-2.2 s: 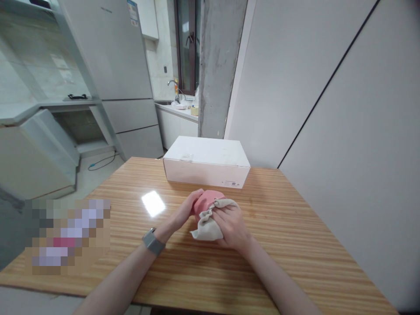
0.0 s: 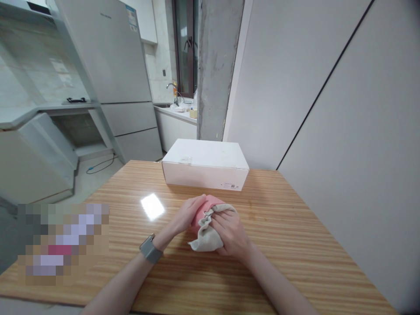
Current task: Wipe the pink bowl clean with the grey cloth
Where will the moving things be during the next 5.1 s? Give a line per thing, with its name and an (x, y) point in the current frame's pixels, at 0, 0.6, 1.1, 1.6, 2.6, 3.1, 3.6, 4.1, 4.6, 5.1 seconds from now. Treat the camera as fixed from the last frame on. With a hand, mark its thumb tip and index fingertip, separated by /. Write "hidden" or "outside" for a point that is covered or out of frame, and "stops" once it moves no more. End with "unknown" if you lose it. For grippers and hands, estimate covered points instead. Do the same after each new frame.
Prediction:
pink bowl: (205, 211) (210, 209) (211, 214) (210, 213) (208, 213) (215, 208) (209, 210) (196, 191) (208, 217) (212, 211)
grey cloth: (209, 231) (219, 219) (221, 219) (213, 231) (212, 235) (226, 217) (211, 233) (237, 198) (226, 198) (225, 199)
left hand: (207, 195)/(207, 208) (208, 198)/(213, 204) (210, 198)/(220, 206) unknown
right hand: (210, 238)/(203, 225) (219, 224)/(210, 216) (218, 224)/(211, 218) (216, 238)/(208, 228) (215, 241)/(207, 229) (224, 223)/(215, 218) (213, 239)/(204, 229) (246, 188)/(238, 188) (222, 202)/(213, 201) (226, 202)/(220, 197)

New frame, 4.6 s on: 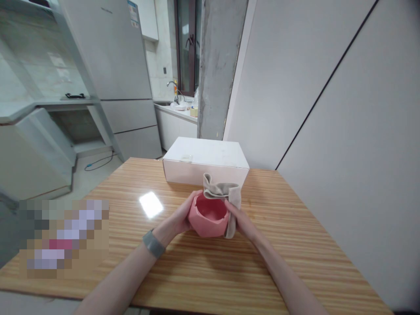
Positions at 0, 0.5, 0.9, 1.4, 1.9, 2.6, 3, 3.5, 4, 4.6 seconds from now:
pink bowl: (209, 215) (213, 209) (222, 212) (217, 211) (223, 211) (215, 199) (210, 209) (214, 209) (218, 205) (218, 206)
grey cloth: (228, 196) (226, 198) (232, 192) (228, 195) (233, 194) (232, 197) (233, 199) (229, 198) (238, 202) (227, 240)
left hand: (203, 192)/(212, 200) (202, 190)/(212, 191) (206, 192)/(218, 203) (206, 197)/(213, 202) (207, 193)/(218, 203) (208, 194)/(214, 192) (200, 189)/(209, 196) (205, 193)/(213, 198) (218, 208)/(210, 185) (221, 229)/(207, 186)
right hand: (224, 201)/(214, 199) (227, 200)/(221, 195) (237, 191)/(231, 189) (231, 197)/(226, 193) (238, 193)/(233, 191) (233, 201)/(230, 192) (235, 196)/(227, 192) (230, 194)/(224, 192) (240, 192)/(230, 188) (229, 194)/(214, 196)

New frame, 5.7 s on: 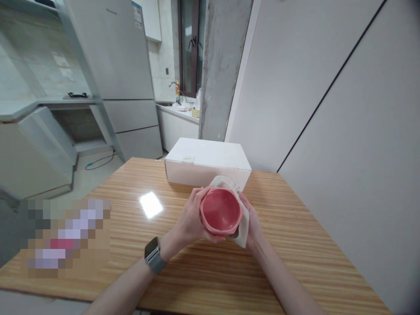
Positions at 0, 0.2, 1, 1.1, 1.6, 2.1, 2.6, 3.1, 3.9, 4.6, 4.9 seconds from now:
pink bowl: (221, 212) (226, 220) (217, 203) (215, 201) (217, 206) (217, 209) (225, 206) (216, 207) (207, 199) (256, 207) (274, 209)
grey cloth: (241, 217) (245, 238) (236, 224) (235, 222) (240, 203) (241, 204) (247, 202) (237, 204) (238, 213) (279, 255) (287, 260)
left hand: (225, 240)/(212, 187) (229, 250)/(217, 192) (225, 228)/(202, 181) (223, 226)/(201, 180) (223, 218)/(210, 189) (220, 212)/(214, 194) (210, 197)/(215, 194) (221, 213)/(209, 189) (215, 210)/(201, 182) (247, 201)/(251, 199) (279, 217)/(259, 192)
right hand: (235, 193)/(224, 195) (235, 195)/(221, 199) (236, 195)/(222, 191) (235, 195)/(223, 192) (241, 199)/(233, 194) (234, 206)/(231, 198) (246, 203)/(241, 199) (237, 205)/(229, 200) (248, 206)/(237, 202) (290, 266)/(291, 226) (312, 267)/(300, 237)

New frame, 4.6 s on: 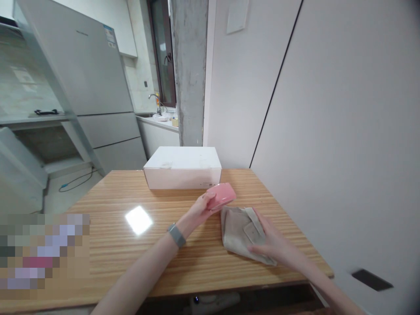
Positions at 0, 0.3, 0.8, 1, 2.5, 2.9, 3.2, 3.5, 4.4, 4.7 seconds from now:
pink bowl: (221, 196) (238, 196) (243, 196) (243, 195) stops
grey cloth: (244, 233) (251, 236) (266, 234) (267, 233) (271, 233) stops
left hand: (215, 192)/(220, 191) (242, 202)/(229, 185) (250, 208)/(235, 184) (248, 207)/(236, 182) (182, 236)/(180, 247) (182, 237)/(180, 247) stops
right hand: (252, 239)/(253, 208) (269, 237)/(261, 216) (285, 225)/(282, 217) (287, 223)/(283, 216) (201, 234)/(202, 243) stops

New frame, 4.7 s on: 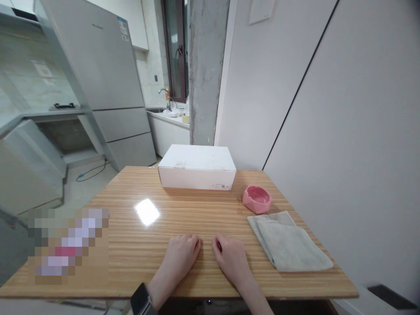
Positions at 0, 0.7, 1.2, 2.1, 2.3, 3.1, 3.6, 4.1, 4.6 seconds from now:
pink bowl: (257, 199) (260, 196) (250, 198) (153, 192) (156, 192) (153, 193) stops
grey cloth: (287, 242) (287, 242) (287, 242) (286, 240) (274, 240) (143, 243) (128, 243) stops
left hand: (199, 238)/(196, 246) (275, 208)/(250, 181) (259, 203)/(242, 182) (162, 191)/(142, 180) (169, 198)/(149, 182) (129, 238)/(133, 226) (167, 232)/(169, 227) (194, 242)/(190, 251) (194, 243)/(191, 252)
right hand: (217, 238)/(216, 247) (231, 255)/(227, 255) (233, 251)/(230, 261) (270, 255)/(270, 246) (255, 249)/(254, 243) (245, 255)/(243, 251) (237, 242)/(235, 245) (217, 241)/(219, 252) (217, 244)/(218, 254)

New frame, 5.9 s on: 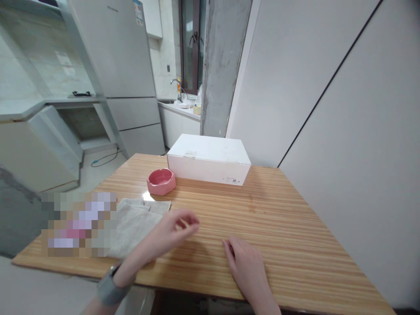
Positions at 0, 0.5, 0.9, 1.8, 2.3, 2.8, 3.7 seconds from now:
pink bowl: (161, 182) (164, 181) (209, 189) (214, 193) (214, 193) (214, 193) (218, 199)
grey cloth: (133, 227) (133, 227) (133, 227) (128, 248) (184, 225) (243, 247) (238, 183)
left hand: (195, 219)/(195, 218) (175, 180)/(160, 166) (213, 194)/(208, 170) (120, 291)/(132, 252) (186, 234)/(192, 241) (229, 229)/(232, 210) (214, 190)/(215, 181)
right hand: (227, 242)/(228, 253) (228, 242)/(229, 254) (228, 242)/(229, 254) (228, 240)/(230, 255) (227, 228)/(213, 232) (241, 230)/(235, 228) (232, 188)/(227, 185)

